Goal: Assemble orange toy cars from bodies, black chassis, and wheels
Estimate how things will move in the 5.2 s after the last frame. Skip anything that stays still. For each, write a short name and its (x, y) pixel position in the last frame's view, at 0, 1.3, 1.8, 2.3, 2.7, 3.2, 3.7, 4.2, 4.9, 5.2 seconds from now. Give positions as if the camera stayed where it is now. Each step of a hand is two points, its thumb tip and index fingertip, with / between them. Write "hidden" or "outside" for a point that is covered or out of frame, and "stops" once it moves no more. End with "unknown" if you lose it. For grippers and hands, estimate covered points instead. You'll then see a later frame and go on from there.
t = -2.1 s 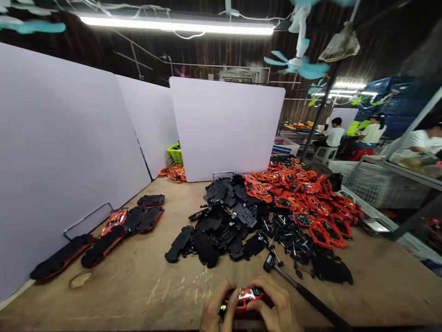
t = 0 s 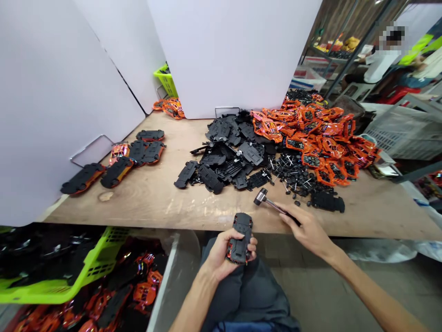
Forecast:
orange toy car: (240, 238) (238, 221) (225, 222) (128, 163) (107, 152) stops
black chassis: hidden hidden hidden hidden hidden (226, 167) (234, 212) (236, 218) (232, 215) (230, 218)
orange car body: hidden hidden hidden hidden hidden hidden hidden hidden (307, 133) (271, 199)
wheel axle: hidden hidden hidden hidden hidden hidden (276, 177) (228, 216) (219, 215) (217, 218)
left hand: (242, 238)/(248, 236) (248, 228)/(244, 213) (227, 209)/(236, 222) (131, 156)/(121, 162) (163, 134)/(162, 132) (220, 147)/(233, 165) (224, 198)/(228, 206) (228, 208)/(225, 213) (224, 205)/(219, 210) (224, 208)/(217, 214)
right hand: (284, 215)/(273, 204) (265, 225)/(262, 206) (279, 198)/(276, 192) (274, 205)/(270, 200) (252, 161)/(252, 157) (249, 168)/(243, 164) (276, 179)/(276, 181) (226, 230)/(224, 214) (292, 140)/(302, 114) (269, 205)/(274, 191)

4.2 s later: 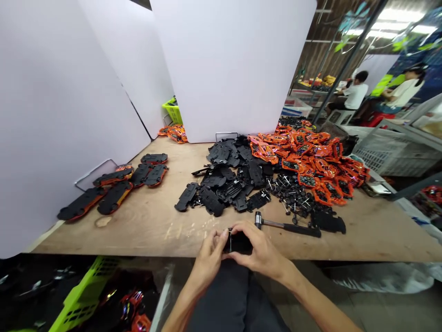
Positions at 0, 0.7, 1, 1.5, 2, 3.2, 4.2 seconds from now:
black chassis: (238, 243) (234, 239) (232, 243) (229, 254) hidden hidden (253, 245)
orange car body: hidden (300, 156) (273, 220) (233, 240) (227, 239) (258, 241) (253, 239)
wheel axle: (230, 241) (221, 239) (219, 243) hidden hidden hidden hidden
left hand: (230, 231)/(227, 237) (227, 228)/(221, 234) (226, 231)/(219, 238) (212, 221)/(224, 233) (228, 233)/(219, 237) (255, 248)/(252, 245) (249, 238)/(250, 239)
right hand: (228, 256)/(226, 238) (288, 163)/(294, 140) (271, 227)/(275, 212) (243, 250)/(232, 234) (230, 255)/(227, 232) (251, 244)/(258, 237) (256, 241)/(255, 236)

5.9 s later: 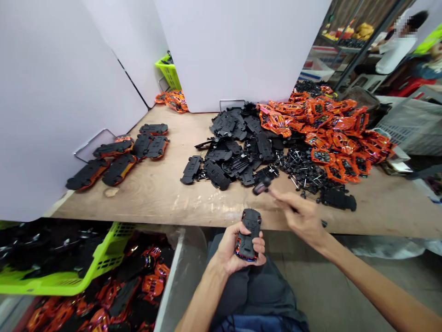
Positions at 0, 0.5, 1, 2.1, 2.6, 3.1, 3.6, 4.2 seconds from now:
small hammer: (278, 196) (291, 204) (294, 196) stops
black chassis: (249, 234) (248, 236) (243, 222) (230, 221) (129, 143) (149, 128) stops
orange car body: (238, 246) (238, 247) (244, 215) (237, 219) (192, 171) (157, 134) stops
black chassis: hidden hidden hidden hidden hidden (205, 141) (205, 128) (252, 205)
wheel axle: hidden hidden hidden hidden hidden hidden (287, 160) (264, 206)
left hand: (248, 234)/(258, 233) (254, 236)/(261, 239) (263, 224)/(259, 208) (251, 214)/(257, 221) (129, 140)/(125, 143) (212, 143)/(208, 138) (209, 126)/(206, 126) (251, 198)/(247, 203)
right hand: (283, 209)/(267, 199) (291, 206)/(280, 199) (265, 222)/(267, 214) (304, 187)/(293, 181) (292, 204)/(288, 196) (291, 180)/(286, 174) (292, 167)/(287, 162) (302, 187)/(299, 190)

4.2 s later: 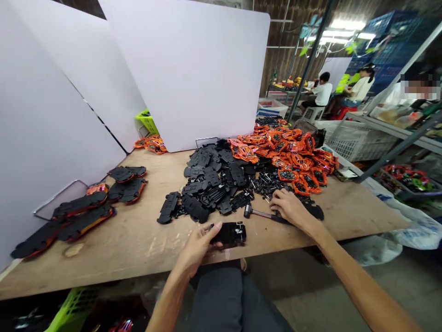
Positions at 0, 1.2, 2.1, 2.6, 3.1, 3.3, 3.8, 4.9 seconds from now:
black chassis: (229, 233) (228, 239) (214, 255) (223, 246) (233, 237) (237, 237) (247, 233) (234, 235)
orange car body: hidden (242, 154) (218, 243) (214, 242) (234, 244) (238, 243) (245, 240) (234, 242)
left hand: (225, 226)/(225, 233) (221, 231)/(214, 237) (212, 236)/(210, 239) (212, 234)/(206, 241) (233, 250)/(232, 237) (237, 246)/(236, 243) (248, 245)/(242, 241) (229, 238)/(229, 241)
right hand: (274, 206)/(273, 210) (236, 152)/(247, 144) (226, 253)/(214, 233) (221, 257)/(212, 233) (239, 239)/(237, 235) (240, 241)/(240, 234) (243, 245)/(244, 232) (238, 241)/(239, 235)

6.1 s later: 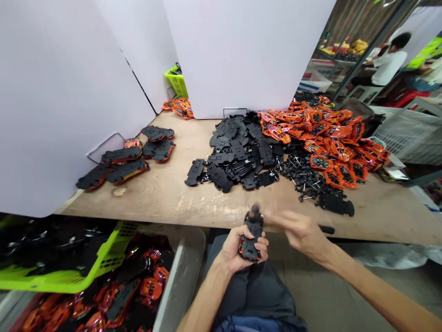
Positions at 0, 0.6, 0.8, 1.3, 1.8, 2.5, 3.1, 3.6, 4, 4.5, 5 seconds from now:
small hammer: (276, 219) (278, 206) (288, 215) (293, 205) stops
black chassis: (251, 237) (250, 238) (250, 236) (252, 225) (256, 226) (178, 174) (135, 138) stops
orange car body: (241, 247) (239, 250) (239, 248) (250, 218) (250, 222) (187, 182) (128, 145) stops
black chassis: (195, 172) (195, 172) (195, 172) (195, 172) (195, 172) (195, 172) (194, 168) (191, 172) (246, 204) (245, 210) (244, 210)
wheel axle: hidden hidden hidden hidden hidden hidden hidden hidden hidden (286, 170) (237, 205)
left hand: (250, 237)/(260, 231) (249, 236)/(259, 231) (252, 235)/(259, 232) (261, 227)/(253, 213) (261, 224)/(262, 214) (191, 176)/(184, 172) (207, 180)/(197, 164) (195, 167)/(191, 169) (252, 200)/(245, 197) (238, 201)/(237, 202) (245, 205)/(238, 204)
right hand: (285, 219)/(267, 210) (282, 214)/(265, 204) (291, 219)/(274, 211) (267, 230)/(269, 218) (270, 220)/(269, 213) (288, 205)/(286, 193) (299, 178)/(294, 174) (270, 176)/(270, 172) (281, 173)/(280, 173) (291, 173)/(289, 172) (246, 222)/(237, 202)

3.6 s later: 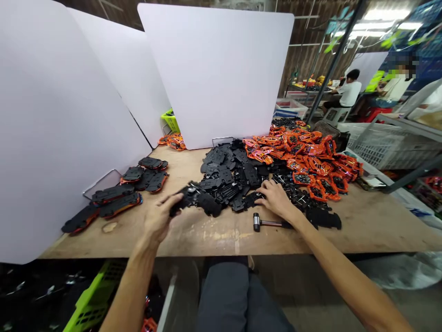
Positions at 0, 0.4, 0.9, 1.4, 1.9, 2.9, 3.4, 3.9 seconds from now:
black chassis: (181, 201) (234, 228) (234, 234) (231, 234) (235, 235) (230, 243) (227, 253) (228, 251)
orange car body: hidden hidden hidden hidden (253, 150) (264, 218) (230, 242) (230, 240)
wheel axle: hidden hidden (266, 190) (223, 230) (222, 235) (221, 244) hidden hidden
left hand: (183, 196)/(181, 198) (237, 223)/(232, 221) (225, 225)/(226, 227) (231, 229)/(226, 229) (226, 229)/(223, 230) (219, 229)/(224, 240) (227, 234)/(222, 239) (226, 233)/(220, 240)
right hand: (257, 197)/(256, 194) (266, 193)/(265, 193) (270, 193)/(270, 192) (234, 247)/(222, 226) (250, 155)/(256, 143) (260, 230)/(258, 208) (244, 252)/(228, 235) (242, 249)/(227, 234)

